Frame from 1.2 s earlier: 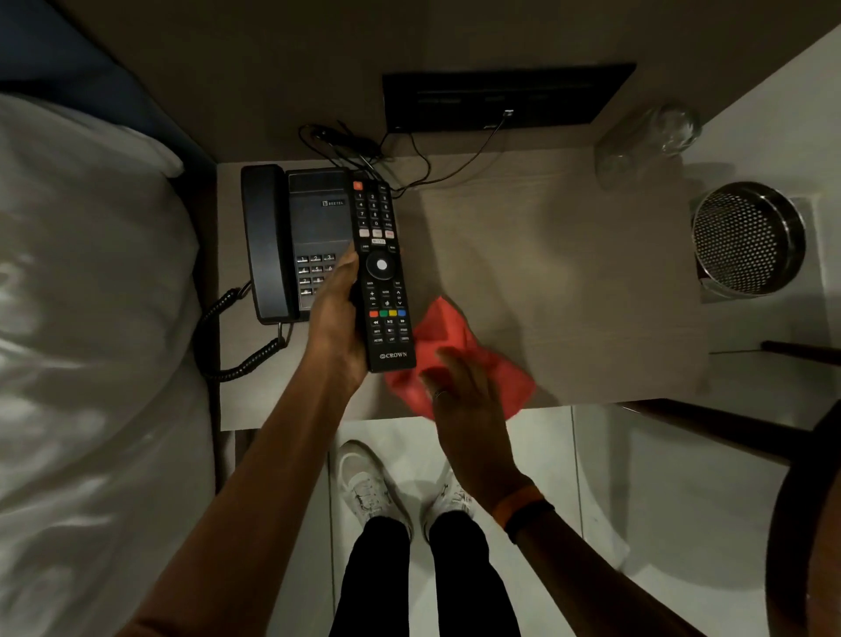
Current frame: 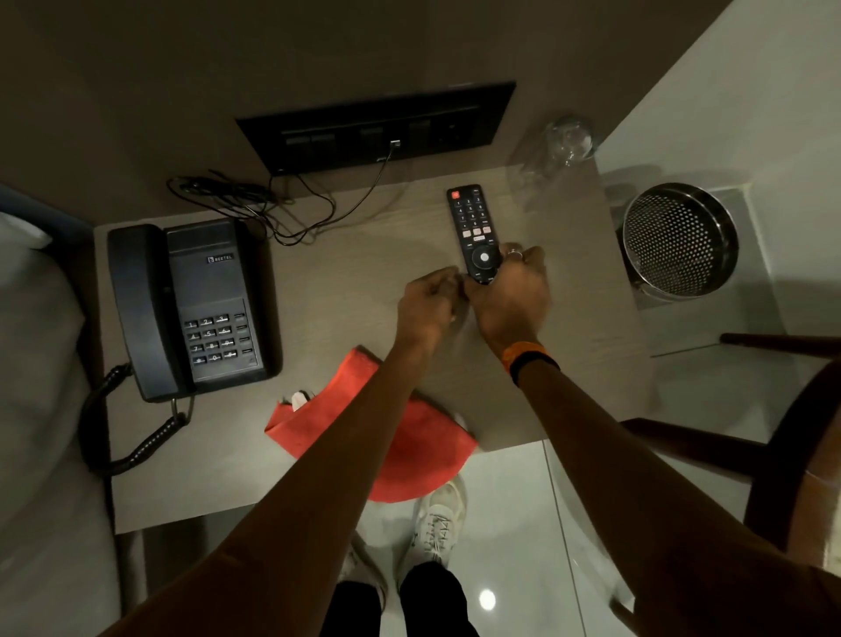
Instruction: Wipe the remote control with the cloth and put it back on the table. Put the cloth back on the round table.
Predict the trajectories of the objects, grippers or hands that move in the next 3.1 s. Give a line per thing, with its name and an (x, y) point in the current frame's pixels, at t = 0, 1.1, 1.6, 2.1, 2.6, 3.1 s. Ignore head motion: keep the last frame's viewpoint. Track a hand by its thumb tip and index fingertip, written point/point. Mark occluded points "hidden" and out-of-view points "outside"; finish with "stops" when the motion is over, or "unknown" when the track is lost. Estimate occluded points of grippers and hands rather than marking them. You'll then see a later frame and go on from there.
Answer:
red cloth: (374, 431) (367, 432) (382, 430) (827, 543) outside outside
left hand: (451, 280)/(476, 282) (365, 393)/(352, 346) (356, 428)/(334, 419) (796, 505)/(836, 458) outside outside
right hand: (468, 277)/(500, 256) (401, 400)/(408, 363) (376, 462)/(365, 434) outside outside outside

